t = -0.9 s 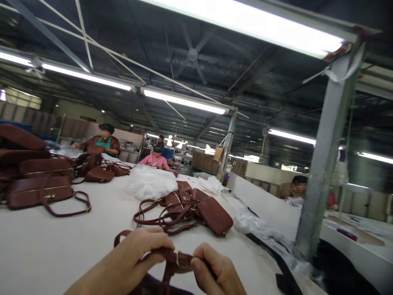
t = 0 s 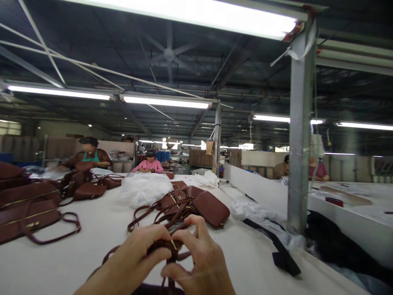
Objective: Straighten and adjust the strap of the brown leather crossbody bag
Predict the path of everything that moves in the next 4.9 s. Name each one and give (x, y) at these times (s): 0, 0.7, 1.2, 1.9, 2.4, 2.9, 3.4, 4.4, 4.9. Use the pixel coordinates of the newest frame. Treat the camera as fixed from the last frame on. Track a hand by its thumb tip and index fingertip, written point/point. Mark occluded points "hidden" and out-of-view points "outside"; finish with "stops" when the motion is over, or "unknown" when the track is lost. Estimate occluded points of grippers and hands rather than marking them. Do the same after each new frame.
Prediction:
brown leather crossbody bag with strap: (157, 288) outside outside outside (120, 294) (144, 287) (166, 283) (120, 289) outside
left hand: (166, 250)/(169, 255) (169, 257)/(172, 260) (165, 256)/(167, 262) (135, 241)/(130, 252) (118, 236)/(108, 248) (158, 252)/(158, 262) (154, 266)/(144, 272) (108, 233)/(108, 243) (38, 266)/(37, 280)
right hand: (165, 267)/(167, 241) (171, 264)/(182, 272) (173, 260)/(176, 275) (213, 225)/(217, 234) (220, 222)/(220, 227) (166, 260)/(162, 261) (195, 236)/(200, 256) (216, 223)/(210, 221) (205, 243)/(215, 252)

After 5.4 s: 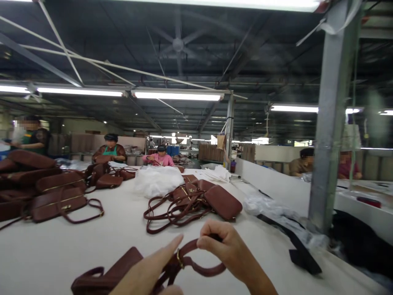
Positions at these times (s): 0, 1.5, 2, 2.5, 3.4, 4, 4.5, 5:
brown leather crossbody bag with strap: (117, 275) (150, 270) (138, 274) (120, 278) outside outside (158, 292) outside
left hand: (183, 287)/(189, 248) (161, 224)/(162, 233) unknown
right hand: (196, 240)/(204, 249) (179, 243)/(179, 258) unknown

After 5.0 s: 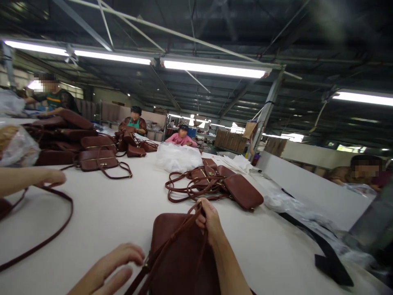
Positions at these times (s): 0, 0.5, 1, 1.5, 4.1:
brown leather crossbody bag with strap: (183, 256) (185, 258) (169, 240) (188, 245) (172, 280)
left hand: (134, 266)/(143, 269) (154, 239)/(154, 266) unknown
right hand: (202, 198)/(199, 206) (244, 190)/(239, 193) (228, 191)/(223, 198) (236, 194)/(231, 199) outside

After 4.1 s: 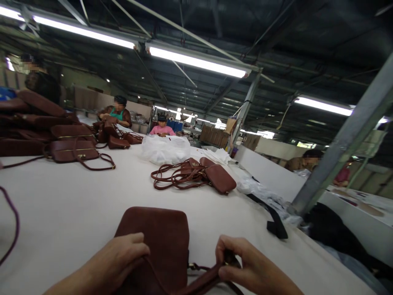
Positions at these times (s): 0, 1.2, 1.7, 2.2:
brown leather crossbody bag with strap: (155, 246) hidden (156, 221) (170, 225)
right hand: (226, 276)/(223, 268) (208, 267)/(206, 241) (188, 247)/(185, 242) (176, 208)/(179, 212)

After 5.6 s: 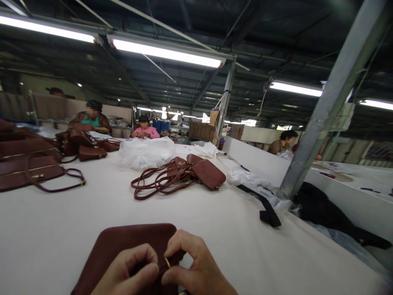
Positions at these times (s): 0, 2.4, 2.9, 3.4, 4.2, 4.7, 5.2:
brown leather crossbody bag with strap: (129, 250) (110, 294) (180, 267) (90, 243) (139, 268) (155, 240) (181, 229)
left hand: (166, 261)/(155, 277) (73, 204)/(84, 206) unknown
right hand: (153, 285)/(165, 268) (257, 212)/(252, 210) (331, 177)/(330, 175) (209, 186)/(194, 170) (174, 156)/(177, 162) (193, 135)/(196, 146) (201, 113)/(204, 123)

